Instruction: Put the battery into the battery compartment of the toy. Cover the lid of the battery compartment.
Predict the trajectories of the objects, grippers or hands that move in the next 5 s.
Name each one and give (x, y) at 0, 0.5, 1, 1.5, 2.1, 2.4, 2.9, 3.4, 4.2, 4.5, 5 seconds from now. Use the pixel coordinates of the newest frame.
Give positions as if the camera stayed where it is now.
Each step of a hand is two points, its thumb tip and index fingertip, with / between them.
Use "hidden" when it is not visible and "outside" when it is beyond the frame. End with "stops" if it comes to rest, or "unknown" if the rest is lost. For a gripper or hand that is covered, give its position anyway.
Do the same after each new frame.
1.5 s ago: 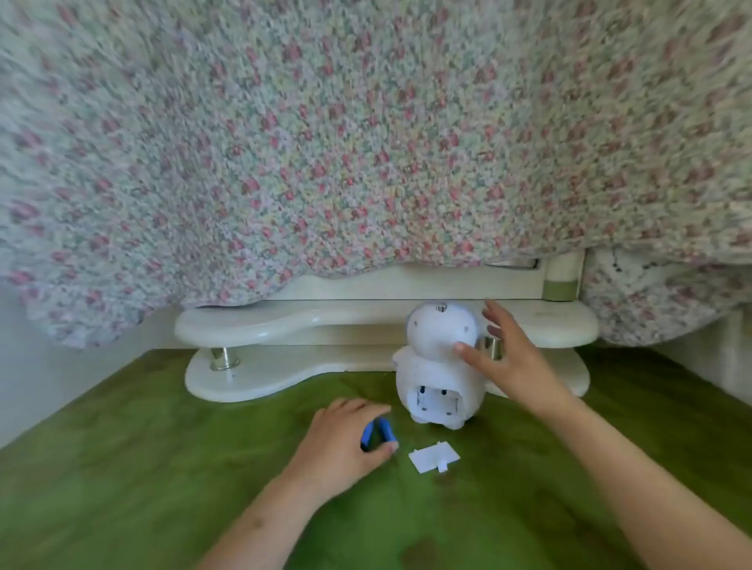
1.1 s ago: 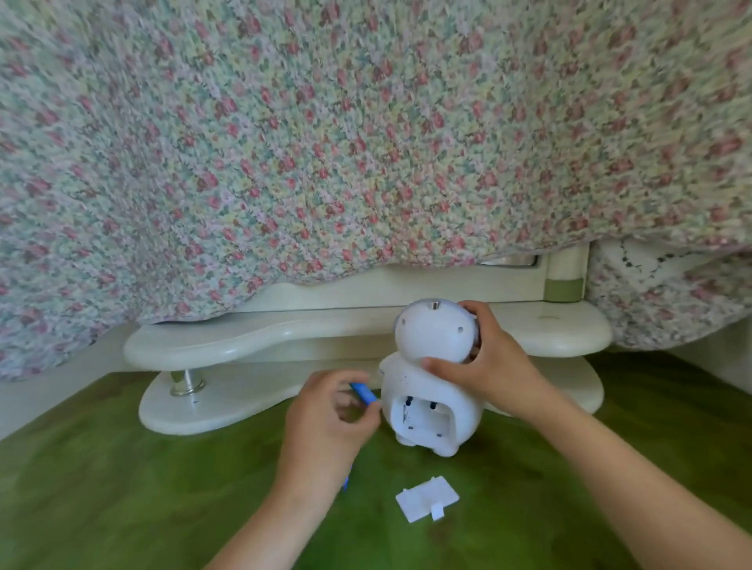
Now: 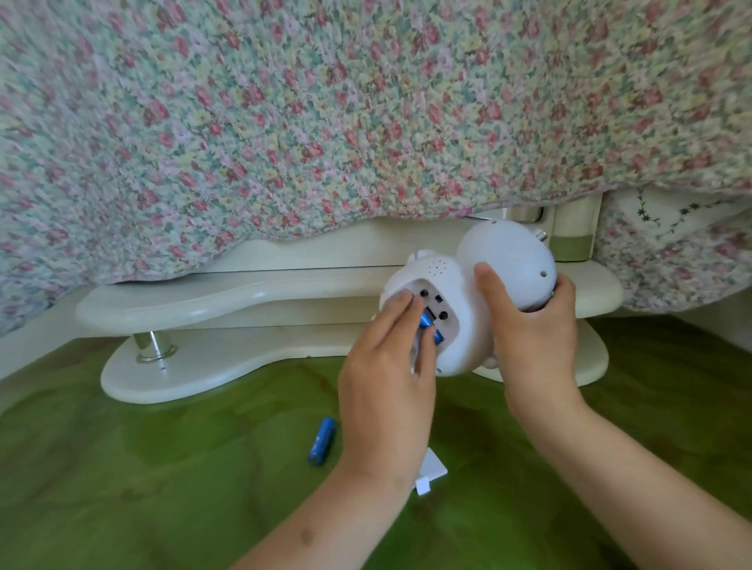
white robot-shaped toy: (468, 296) (481, 292) (469, 291) (452, 310) (440, 318) (428, 326) (431, 327) (430, 329) (454, 305) (447, 313) (429, 342)
blue battery: (430, 327) (427, 325) (425, 323) (412, 338) (402, 351) (391, 359) (394, 356) (391, 356) (418, 345) (413, 356) (419, 382)
blue battery: (322, 441) (322, 441) (322, 441) (345, 364) (384, 363) (385, 367) (387, 375) (386, 372) (411, 356) (408, 367) hidden
white battery compartment lid: (430, 470) (430, 470) (430, 470) (430, 470) (430, 470) (430, 470) (430, 470) (430, 470) (430, 470) (411, 459) (405, 400)
left hand: (428, 331)/(419, 299) (447, 353)/(440, 298) (326, 457)/(351, 407) (346, 366)/(355, 346) (381, 381)/(382, 373) (399, 393)/(399, 381) (400, 396)/(404, 374) (398, 387)/(395, 362) (451, 483)/(418, 427) (427, 468)/(421, 454) (394, 395)/(403, 365)
right hand: (485, 262)/(528, 260) (506, 258)/(548, 262) (489, 266)/(530, 257) (471, 280)/(511, 267) (442, 296)/(499, 268) (426, 306)/(486, 277) (432, 303)/(490, 279) (432, 302)/(487, 281) (451, 284)/(516, 251) (442, 293)/(501, 256) (428, 301)/(458, 277)

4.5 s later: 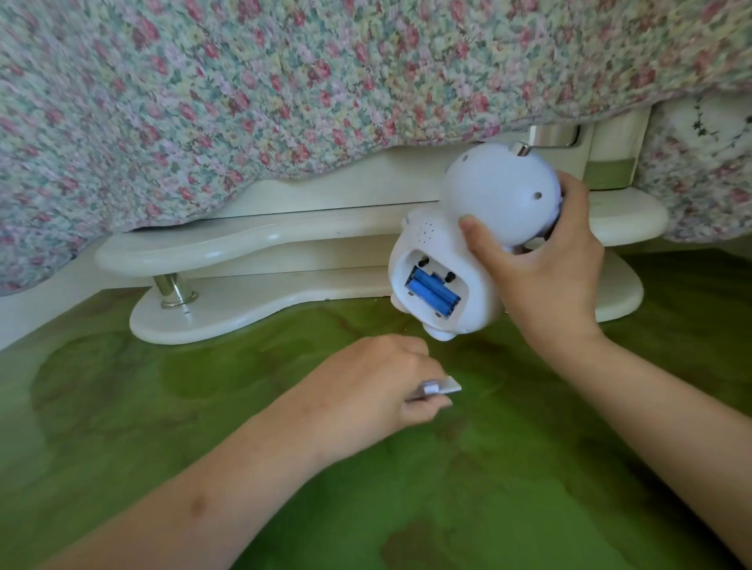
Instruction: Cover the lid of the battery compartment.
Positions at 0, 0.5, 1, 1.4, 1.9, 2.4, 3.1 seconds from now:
white robot-shaped toy: (472, 239) (453, 272) (445, 282) stops
blue battery: (436, 286) (442, 313) (447, 329) (447, 329) hidden hidden hidden
white battery compartment lid: (435, 388) (428, 329) (430, 348) (432, 349) (438, 345) stops
left hand: (451, 395)/(445, 384) (417, 324)/(425, 294) (423, 326)/(438, 321) (424, 325)/(437, 325) (424, 327)/(428, 313) (429, 316)/(425, 319) (429, 348)/(430, 326)
right hand: (467, 215)/(534, 174) (451, 226)/(483, 203) (437, 236)/(465, 210) (435, 239)/(465, 206) (440, 238)/(466, 206) (435, 240)/(461, 206) (444, 242)/(469, 199)

